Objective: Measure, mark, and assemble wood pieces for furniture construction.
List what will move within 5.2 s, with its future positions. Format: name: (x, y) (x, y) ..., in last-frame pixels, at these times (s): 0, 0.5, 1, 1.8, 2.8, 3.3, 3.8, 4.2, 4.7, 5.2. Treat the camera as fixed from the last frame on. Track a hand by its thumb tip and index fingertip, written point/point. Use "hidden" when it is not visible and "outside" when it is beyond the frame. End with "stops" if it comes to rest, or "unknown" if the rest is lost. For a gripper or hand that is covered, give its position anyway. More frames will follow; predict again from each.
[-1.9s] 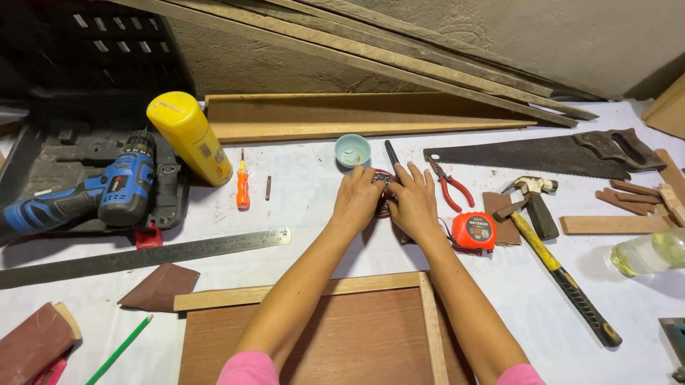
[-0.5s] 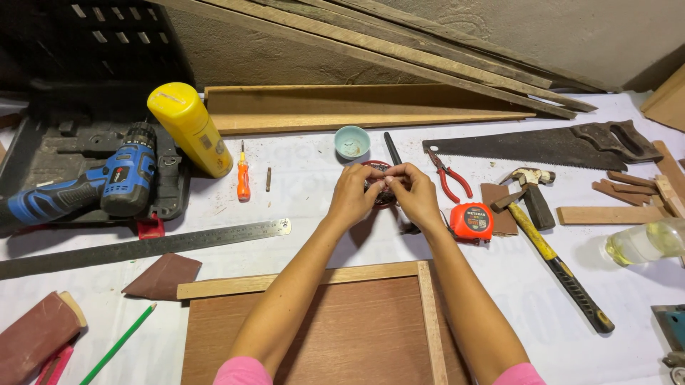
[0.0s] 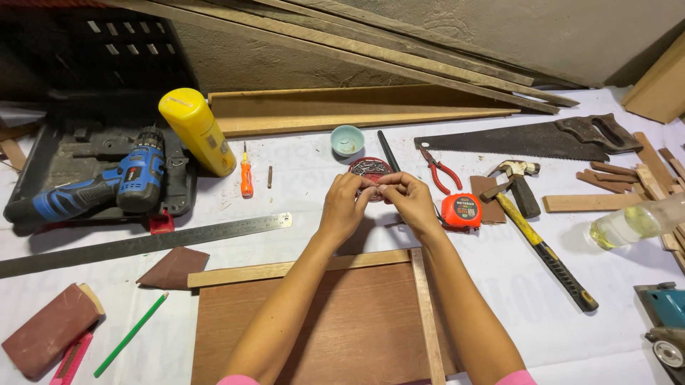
claw hammer with short black handle: (520, 183) (520, 183) (520, 183) (520, 183) (520, 183) (544, 153) (550, 157) (564, 148) (442, 215) (403, 247)
small metal nail: (378, 187) (365, 220) (336, 268) (367, 333) (556, 229) hidden hidden hidden (478, 225) (451, 251)
left hand: (374, 190)/(370, 188) (360, 218)/(360, 216) (331, 270)/(325, 266) (364, 331)/(357, 330) (557, 230)/(546, 229) (554, 169)/(543, 159) (568, 164)/(546, 151) (578, 174)/(550, 148) (457, 234)/(439, 219) (411, 272)/(398, 255)
right hand: (384, 187)/(381, 182) (367, 226)/(369, 219) (340, 272)/(339, 262) (368, 334)/(368, 323) (557, 234)/(555, 227) (571, 166)/(569, 165) (565, 164)/(558, 163) (587, 166)/(582, 163) (495, 226)/(487, 220) (461, 252)/(454, 247)

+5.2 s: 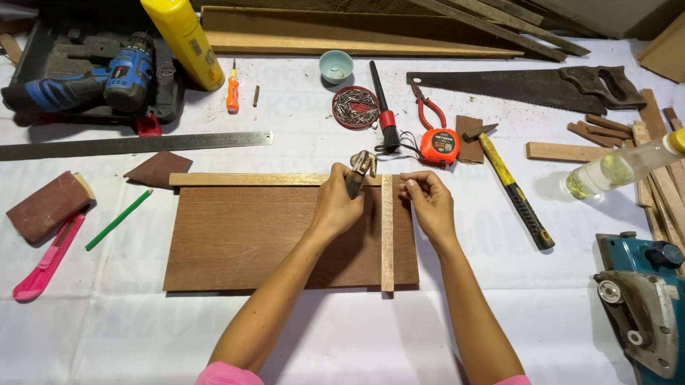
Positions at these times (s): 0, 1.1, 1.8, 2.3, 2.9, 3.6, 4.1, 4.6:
claw hammer with short black handle: (359, 173) (367, 185) (361, 179) (357, 176) (360, 175) (366, 172) stops
small metal nail: (400, 180) (395, 182) (389, 172) stops
left hand: (359, 194)/(349, 178) (380, 205)/(367, 193) (374, 194)/(363, 187) (370, 190)/(359, 183) (372, 189)/(362, 182) (377, 187)/(367, 178) stops
right hand: (410, 181)/(404, 176) (402, 179)/(397, 177) (395, 171)/(393, 168) (389, 174)/(389, 170) stops

